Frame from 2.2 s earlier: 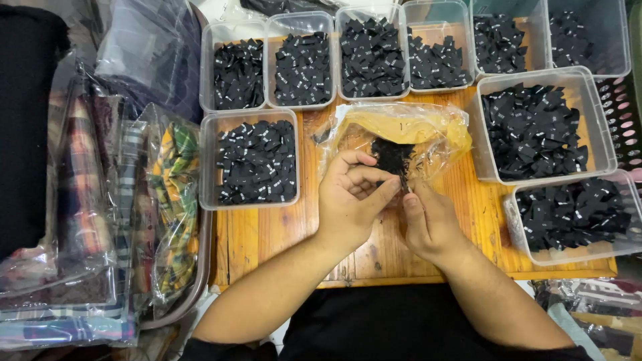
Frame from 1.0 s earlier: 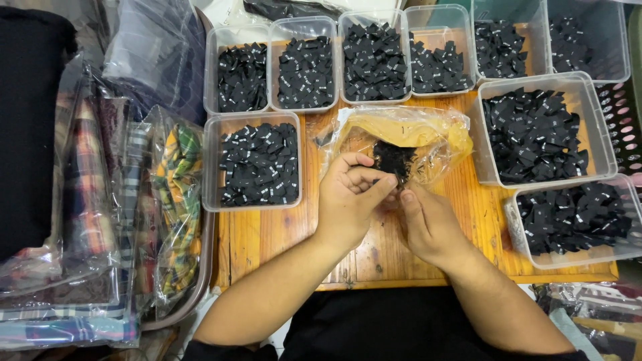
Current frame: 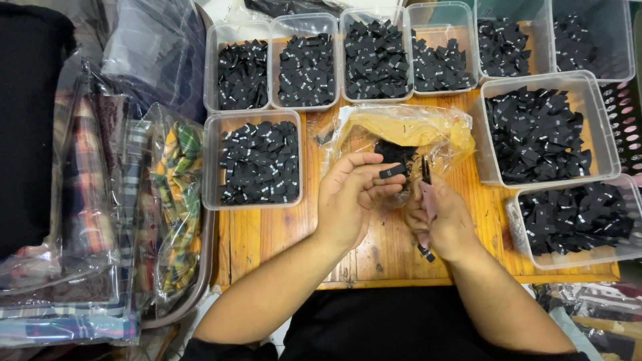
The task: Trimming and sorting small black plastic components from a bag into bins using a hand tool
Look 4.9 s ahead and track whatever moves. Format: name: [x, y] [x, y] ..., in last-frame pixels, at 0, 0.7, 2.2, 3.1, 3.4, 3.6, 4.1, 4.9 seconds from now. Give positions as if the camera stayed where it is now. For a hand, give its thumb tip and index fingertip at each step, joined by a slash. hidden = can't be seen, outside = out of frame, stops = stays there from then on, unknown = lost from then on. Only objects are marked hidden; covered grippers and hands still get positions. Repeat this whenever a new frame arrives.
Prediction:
pink-handled thread snips: [428, 195] [445, 196] [636, 37] [457, 189] [460, 202] [453, 212] [456, 205] [455, 192]
small black size label: [392, 171] [410, 185] hidden hidden hidden hidden hidden hidden
small black size label: [426, 253] [426, 253] hidden [410, 183] [413, 183] [413, 187] [409, 190] [408, 182]
left hand: [370, 172]/[378, 160] [401, 192]/[402, 169] [425, 259]/[468, 250] [395, 184]/[403, 160] [404, 183]/[403, 161] [409, 190]/[412, 176] [401, 186]/[397, 157] [413, 198]/[414, 175]
right hand: [439, 181]/[413, 200] [415, 187]/[415, 180] [603, 41]/[606, 53] [420, 190]/[425, 176] [423, 183]/[427, 179] [417, 191]/[421, 188] [419, 193]/[421, 180] [422, 183]/[420, 177]

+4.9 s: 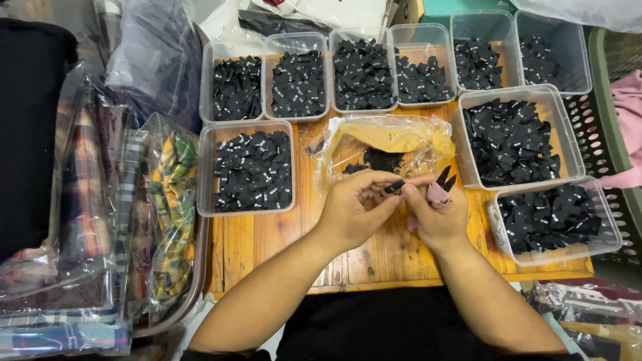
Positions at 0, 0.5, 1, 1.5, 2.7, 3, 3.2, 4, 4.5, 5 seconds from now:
pink-handled thread snips: [437, 194] [436, 194] [434, 198] [432, 198] [401, 199] [401, 199] [402, 199] [399, 197] [400, 196] [431, 198]
left hand: [399, 199]/[398, 178] [400, 195]/[400, 176] [394, 189]/[397, 179] [397, 189]/[398, 180] [386, 184]/[388, 181] [388, 187]/[390, 182] [390, 187]/[392, 182] [390, 189]/[392, 185] [384, 185]/[388, 181] [393, 194]/[395, 176]
right hand: [407, 187]/[405, 181] [412, 185]/[408, 182] [409, 191]/[407, 187] [406, 192]/[405, 187] [404, 205]/[388, 208] [407, 205]/[390, 211] [407, 203]/[390, 210] [403, 202]/[390, 211] [404, 195]/[392, 212] [408, 196]/[408, 181]

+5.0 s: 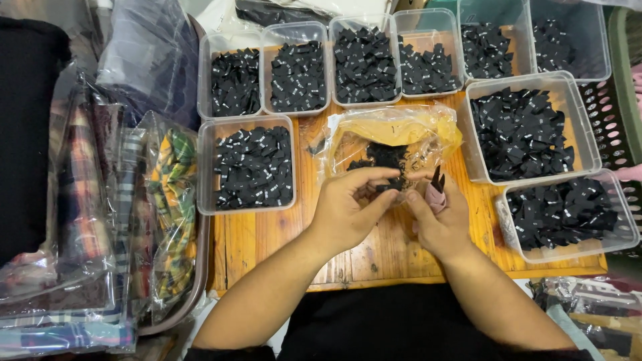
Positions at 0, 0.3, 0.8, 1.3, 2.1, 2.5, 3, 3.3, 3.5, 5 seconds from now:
pink-handled thread snips: [435, 195] [435, 200] [433, 196] [442, 195] [439, 194] [427, 191] [406, 195] [403, 195] [402, 195] [412, 187]
left hand: [395, 192]/[397, 173] [396, 196]/[398, 168] [391, 196]/[393, 163] [400, 197]/[405, 182] [399, 197]/[400, 189] [389, 184]/[394, 176] [387, 184]/[392, 182] [388, 186]/[393, 185] [388, 186]/[392, 185] [380, 181]/[388, 182]
right hand: [411, 193]/[411, 177] [405, 191]/[404, 181] [405, 197]/[402, 191] [406, 196]/[405, 192] [407, 192]/[405, 187] [428, 188]/[403, 186] [408, 202]/[394, 207] [406, 201]/[393, 205] [404, 202]/[394, 204] [420, 189]/[399, 203]

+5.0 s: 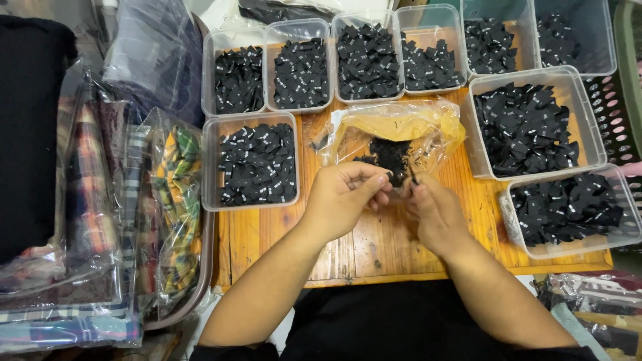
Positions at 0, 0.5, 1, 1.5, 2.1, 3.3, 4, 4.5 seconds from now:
pink-handled thread snips: [414, 183] [434, 185] [436, 184] [464, 80] [505, 55] [501, 118] [564, 100] [586, 104]
left hand: [383, 177]/[391, 177] [382, 184]/[393, 173] [387, 189]/[396, 169] [375, 171]/[380, 161] [388, 188]/[392, 175] [400, 188]/[405, 180] stops
right hand: [423, 185]/[402, 199] [411, 183]/[406, 176] [405, 180]/[407, 177] [439, 85]/[447, 85] [490, 63]/[496, 88] [490, 138]/[501, 125] [519, 125]/[531, 116] [530, 123]/[558, 118]

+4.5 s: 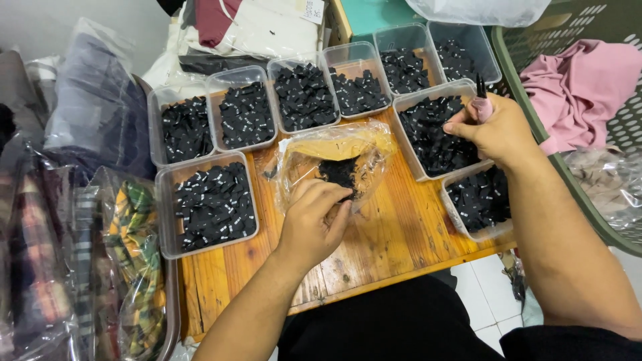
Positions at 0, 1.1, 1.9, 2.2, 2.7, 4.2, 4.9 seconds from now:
pink-handled thread snips: [483, 107] [391, 209] [398, 213] [401, 209] [412, 202] [353, 202] [348, 201]
bunch of black size labels: [448, 128] [354, 242] [352, 235] stops
small black size label: hidden hidden hidden hidden [379, 225] [342, 196] [339, 196]
left hand: [349, 201]/[351, 194] [329, 190]/[334, 186] [354, 245]/[351, 249] [365, 244]/[357, 238] [376, 228]/[376, 225] [337, 195]/[339, 191] [333, 192]/[336, 190]
right hand: [447, 128]/[466, 121] [372, 237]/[380, 227] [379, 235]/[394, 228] [384, 229]/[395, 223] [384, 214]/[405, 215] [356, 205]/[352, 215] [354, 203]/[354, 219]

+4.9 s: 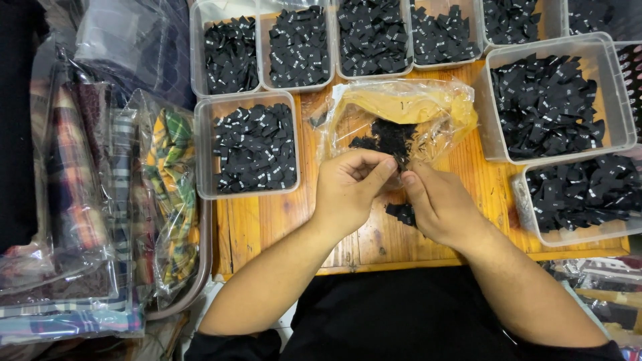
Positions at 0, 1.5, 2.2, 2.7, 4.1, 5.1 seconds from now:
pink-handled thread snips: [404, 169] [448, 165] [422, 169] [412, 173] [408, 165] [451, 160]
left hand: [392, 158]/[396, 156] [399, 175]/[400, 142] [390, 158]/[393, 150] [393, 165]/[397, 161] [391, 162]/[395, 158] [372, 37]/[372, 26]
right hand: [412, 173]/[406, 190] [414, 171]/[414, 163] [429, 170]/[409, 180] [414, 179]/[407, 187] [413, 166]/[414, 189] [460, 163]/[438, 179]

